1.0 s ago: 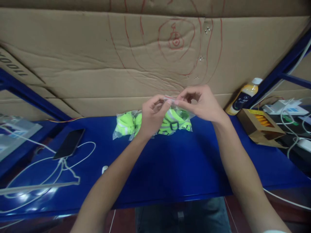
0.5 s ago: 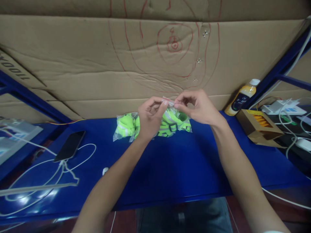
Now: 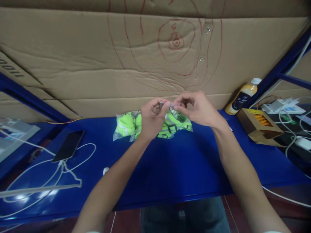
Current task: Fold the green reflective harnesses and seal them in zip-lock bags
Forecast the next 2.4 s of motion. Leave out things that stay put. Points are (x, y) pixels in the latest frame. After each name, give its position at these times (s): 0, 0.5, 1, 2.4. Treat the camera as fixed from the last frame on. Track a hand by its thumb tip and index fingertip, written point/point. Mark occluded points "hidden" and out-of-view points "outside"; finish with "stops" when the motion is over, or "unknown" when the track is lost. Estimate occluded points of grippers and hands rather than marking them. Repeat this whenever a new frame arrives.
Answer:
clear zip-lock bag with folded green harness: (169, 122) (169, 120) (171, 120) (172, 117)
left hand: (176, 102)/(172, 105) (174, 103)/(170, 104) (167, 100)/(166, 101) (164, 99)/(164, 104)
right hand: (173, 107)/(174, 109) (174, 106)/(175, 109) (179, 104)/(179, 107) (167, 129)/(178, 98)

